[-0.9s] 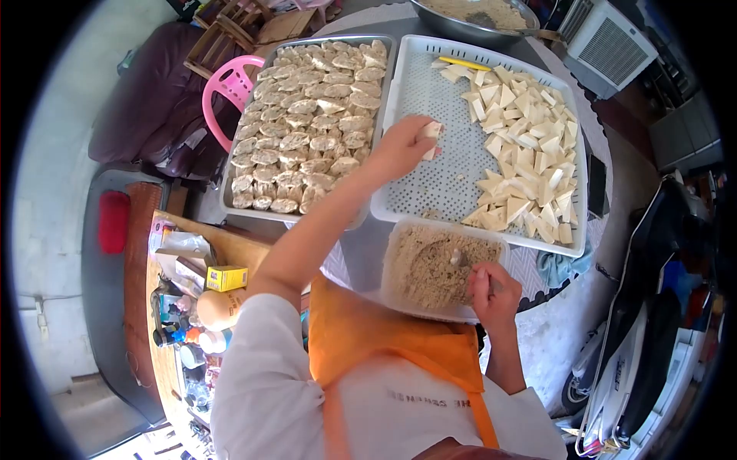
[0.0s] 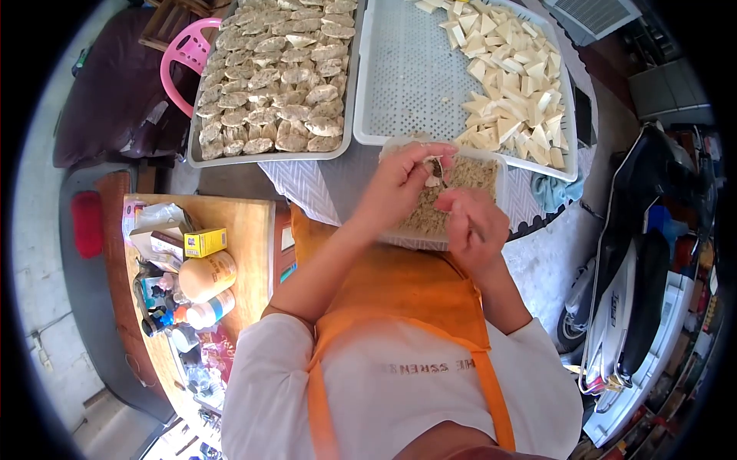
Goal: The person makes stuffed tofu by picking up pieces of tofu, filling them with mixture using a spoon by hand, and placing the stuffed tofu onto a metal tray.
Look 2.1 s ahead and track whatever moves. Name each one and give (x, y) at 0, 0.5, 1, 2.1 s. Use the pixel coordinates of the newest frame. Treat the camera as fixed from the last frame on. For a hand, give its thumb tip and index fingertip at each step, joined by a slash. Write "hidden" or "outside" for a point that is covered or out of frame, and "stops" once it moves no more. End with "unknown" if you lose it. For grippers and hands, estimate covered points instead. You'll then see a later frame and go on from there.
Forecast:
triangular tofu piece: (434, 171) (407, 164) (435, 182) (428, 172)
metal spoon: (447, 186) (455, 182) (491, 191) (467, 190)
left hand: (426, 168)/(450, 148) (408, 167)/(425, 151) (435, 183)/(457, 169) (414, 148)/(443, 163)
right hand: (456, 201)/(453, 191) (455, 177)/(444, 183) (500, 183)/(488, 183) (487, 184)/(471, 186)

